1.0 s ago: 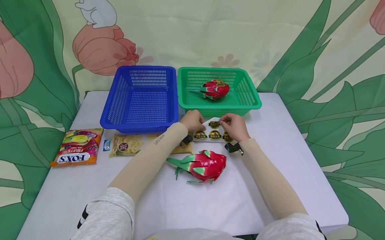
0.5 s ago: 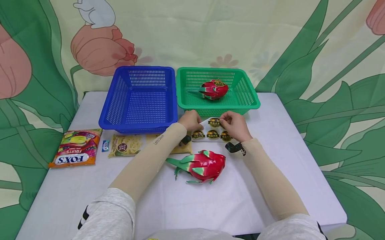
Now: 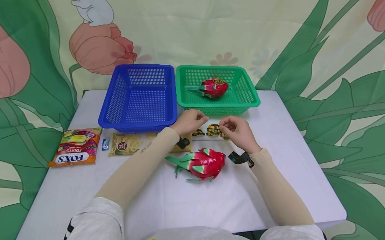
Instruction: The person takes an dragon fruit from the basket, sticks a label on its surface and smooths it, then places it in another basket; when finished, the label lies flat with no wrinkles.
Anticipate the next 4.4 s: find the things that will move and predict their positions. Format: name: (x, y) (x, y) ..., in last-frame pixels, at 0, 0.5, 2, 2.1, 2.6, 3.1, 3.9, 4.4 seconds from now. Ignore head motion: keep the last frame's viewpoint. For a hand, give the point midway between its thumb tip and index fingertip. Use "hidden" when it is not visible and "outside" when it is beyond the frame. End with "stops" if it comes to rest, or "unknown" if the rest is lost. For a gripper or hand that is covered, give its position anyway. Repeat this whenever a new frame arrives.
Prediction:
round black and gold label: (214, 129) (214, 151) (214, 165) stops
left hand: (209, 120) (208, 152) (208, 162) (208, 161) (209, 165) (210, 171) (206, 166) (207, 164)
right hand: (221, 127) (223, 147) (222, 156) (222, 156) (222, 159) (221, 164) (224, 162) (223, 160)

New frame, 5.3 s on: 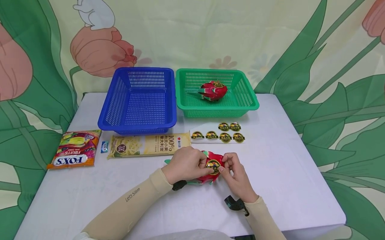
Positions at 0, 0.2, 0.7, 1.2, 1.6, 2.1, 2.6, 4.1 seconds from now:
red dragon fruit with green tips: (206, 167) (206, 167) (207, 168) (206, 168) (201, 167) (200, 167) (202, 166) (213, 92)
round black and gold label: (213, 167) (214, 166) (214, 167) (214, 167) (212, 168) (211, 168) (215, 165) (225, 87)
left hand: (208, 172) (209, 174) (203, 168) (203, 165) (190, 119) (179, 99) (180, 101) (180, 102)
right hand: (223, 166) (221, 168) (224, 166) (221, 163) (204, 168) (203, 165) (206, 164) (219, 85)

